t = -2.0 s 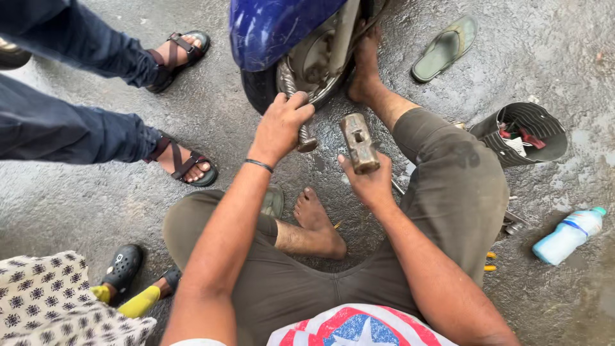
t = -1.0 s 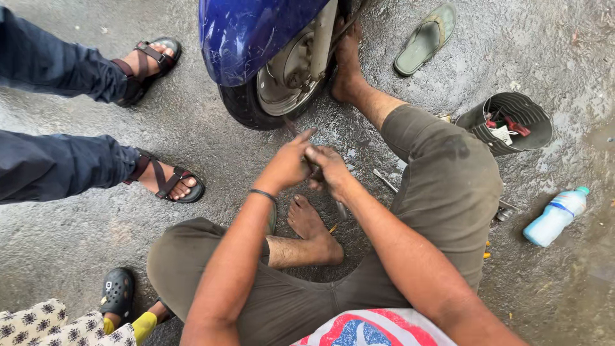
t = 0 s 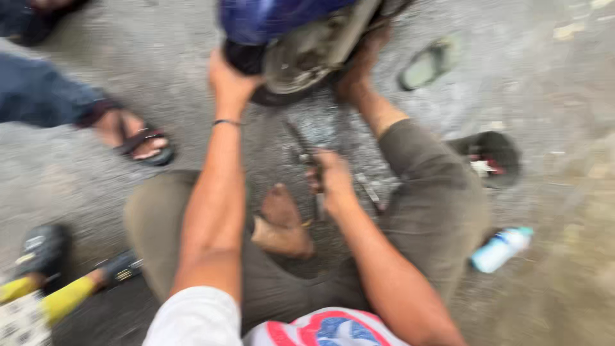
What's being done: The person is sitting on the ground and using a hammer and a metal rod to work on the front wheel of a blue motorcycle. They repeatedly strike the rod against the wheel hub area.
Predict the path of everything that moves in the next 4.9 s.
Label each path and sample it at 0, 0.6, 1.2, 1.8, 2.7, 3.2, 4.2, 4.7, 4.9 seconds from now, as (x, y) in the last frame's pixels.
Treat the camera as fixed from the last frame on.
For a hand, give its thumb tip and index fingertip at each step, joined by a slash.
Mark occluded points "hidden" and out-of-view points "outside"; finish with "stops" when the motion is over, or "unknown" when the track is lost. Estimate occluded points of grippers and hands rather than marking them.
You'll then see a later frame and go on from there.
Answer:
short sledge hammer: (317, 183) (316, 172) (318, 161) (316, 170) (292, 173) (361, 142) (290, 144) (303, 140) (302, 133)
ribbed metal rod: (303, 149) (271, 141) (291, 126) (283, 127) (264, 126) (295, 154) (305, 125) stops
left hand: (271, 71)/(234, 42) (296, 136)/(282, 136) (295, 135)/(306, 129) (288, 114)/(292, 108) (279, 123)/(273, 118) (299, 171)/(305, 160) (265, 96)/(234, 59) (259, 66)/(215, 27) (268, 58)/(229, 20)
right hand: (319, 154)/(312, 156) (334, 137)/(319, 145) (309, 169)/(327, 173) (316, 190)/(317, 179) (312, 188)/(321, 179) (333, 160)/(342, 163) (277, 164)/(288, 173) (289, 165)/(293, 169) (290, 160)/(297, 164)

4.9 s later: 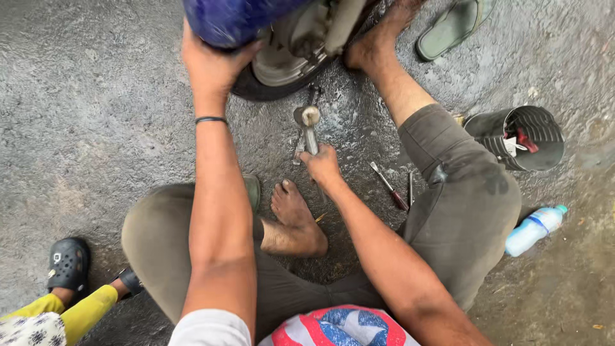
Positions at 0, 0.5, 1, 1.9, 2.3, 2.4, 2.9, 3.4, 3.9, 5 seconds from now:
short sledge hammer: (307, 122) (267, 115) (297, 131) (280, 109) (323, 155) (318, 164) (339, 172) stops
red-handled screwdriver: (389, 186) (389, 186) (389, 186) (389, 186) (389, 186) (389, 186) (389, 186) (389, 186) hidden (285, 105)
motorcycle front wheel with blue fender: (279, 46) (261, 47) (255, 50) (267, 62) (273, 68) (301, 57) (335, 61) (355, 114) (355, 120) (331, 71)
left hand: (259, 45)/(209, 4) (256, 65)/(211, 13) (258, 67)/(214, 25) unknown
right hand: (298, 151)/(305, 155) (258, 130)/(270, 116) (262, 141)/(267, 147) (259, 136)/(265, 145) (324, 138)/(341, 132) (308, 127)/(325, 122) (270, 118)/(288, 129) (332, 144)/(335, 142) (401, 127)/(402, 135) (341, 162)/(348, 154)

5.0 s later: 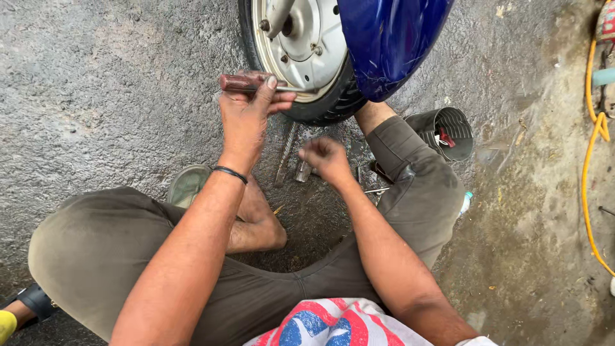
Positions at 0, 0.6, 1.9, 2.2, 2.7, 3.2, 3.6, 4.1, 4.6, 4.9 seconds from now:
short sledge hammer: (305, 169) (305, 170) (281, 178) (352, 182) (365, 182) (367, 175) (396, 201) (397, 197) (454, 261) outside
ribbed metal rod: (286, 154) (286, 154) (286, 154) (286, 154) (286, 154) (286, 154) (291, 135) (270, 138) (257, 118) (237, 120)
red-handled screwdriver: (256, 86) (278, 88) (307, 129) (351, 136) (362, 142) (359, 143) (351, 121) stops
left hand: (278, 85)/(280, 86) (303, 89)/(303, 86) (340, 113)/(339, 103) (349, 131)/(351, 119) (353, 125)/(354, 115) (352, 128)/(354, 112) (294, 146)/(282, 126) (276, 138)/(271, 147) (276, 80)/(254, 79) (249, 74)/(237, 76)
right hand: (300, 152)/(305, 145) (312, 178)/(320, 163) (295, 211)/(302, 193) (334, 203)/(344, 191) (344, 186)/(355, 177) (343, 179)/(351, 176) (363, 195)/(367, 200) (366, 189)/(372, 188) (411, 239)/(407, 250) outside

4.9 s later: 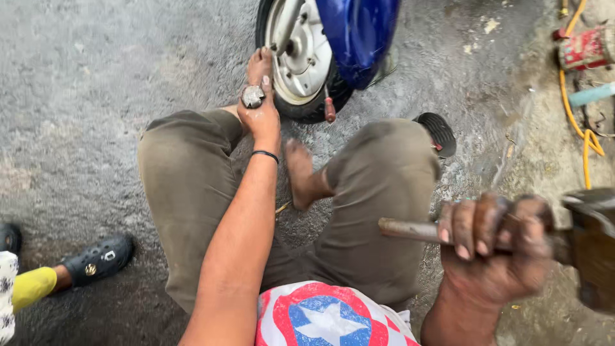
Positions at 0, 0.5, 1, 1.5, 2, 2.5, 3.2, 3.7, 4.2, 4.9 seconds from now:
short sledge hammer: (581, 245) (496, 154) (454, 181) (512, 95) (456, 92) (462, 90) (462, 101) (405, 16) (339, 88) outside
ribbed metal rod: (254, 97) (234, 111) (266, 92) (289, 77) (306, 96) (302, 76) (297, 88) (302, 77) (302, 91) (340, 80)
left hand: (263, 71)/(254, 76) (249, 92)/(245, 96) (274, 81)/(282, 93) (310, 71)/(305, 74) (324, 100)/(312, 92) (323, 97)/(316, 85) (329, 86)/(327, 81) (334, 74)/(329, 74) (335, 87)/(328, 79) (358, 90)/(346, 62)
right hand: (523, 221)/(498, 241) (447, 162)/(438, 183) (539, 147)/(519, 166) (467, 104)/(476, 91) (417, 112)/(428, 80) (421, 110)/(435, 87) (437, 103)/(432, 93) (386, 69)/(392, 48) (360, 95)/(374, 72) outside

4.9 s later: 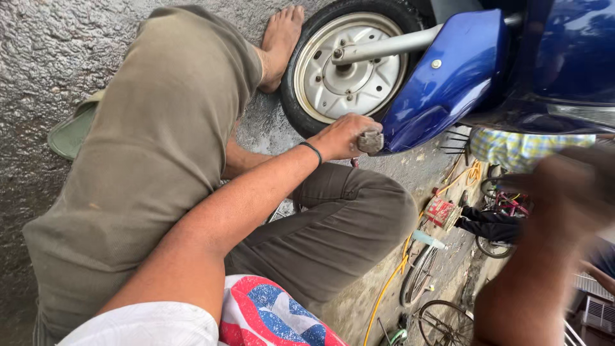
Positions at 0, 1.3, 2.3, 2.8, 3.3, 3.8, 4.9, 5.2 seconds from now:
short sledge hammer: (577, 178) (467, 193) (440, 257) (521, 159) (446, 218) (402, 184) (379, 187) (503, 239)
ribbed metal rod: (370, 140) (360, 133) (360, 158) (339, 101) (341, 116) (351, 131) (363, 164) (366, 164)
left hand: (363, 151)/(380, 128) (377, 132)/(361, 124) (376, 154)/(370, 145) (360, 101)/(351, 113) (367, 115)/(353, 123) (378, 132)/(365, 132) (370, 162)/(372, 148) (368, 167)/(369, 153)
right hand: (498, 172)/(516, 152) (428, 193)/(450, 187) (411, 198)/(425, 207) (473, 183)/(487, 202) (406, 182)/(419, 183) (406, 177)/(417, 180) (408, 199)/(421, 195) (445, 224)/(449, 216)

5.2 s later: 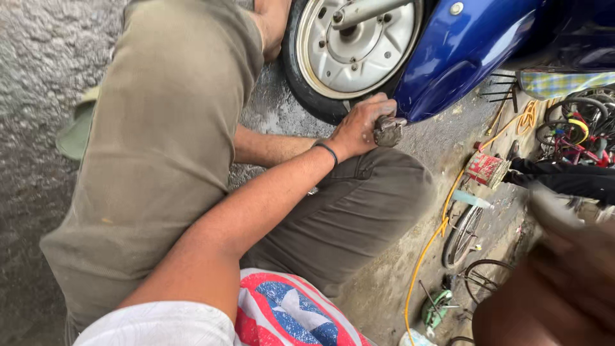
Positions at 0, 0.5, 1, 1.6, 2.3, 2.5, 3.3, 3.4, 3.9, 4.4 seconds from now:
short sledge hammer: (557, 213) (497, 185) (428, 236) (424, 145) (506, 286) (425, 164) (368, 169) (412, 208) (406, 317) (372, 336)
ribbed metal rod: (387, 131) (381, 113) (364, 143) (390, 119) (386, 137) (381, 139) (349, 145) (348, 143) (332, 146) (328, 147)
left hand: (390, 133)/(389, 117) (383, 119)/(387, 91) (385, 143)/(377, 130) (392, 132)/(397, 109) (394, 129)/(382, 120) (382, 137)/(382, 122) (364, 138)/(363, 121) (360, 138)/(356, 125) (346, 135)/(342, 129) (342, 135)/(337, 129)
right hand: (479, 199)/(485, 188) (460, 183)/(481, 180) (385, 217)/(404, 213) (409, 171)/(423, 167) (391, 183)/(408, 179) (390, 192)/(401, 192) (344, 174)/(362, 168) (367, 200)/(378, 203) (344, 212)/(353, 207) (314, 191)/(326, 188)

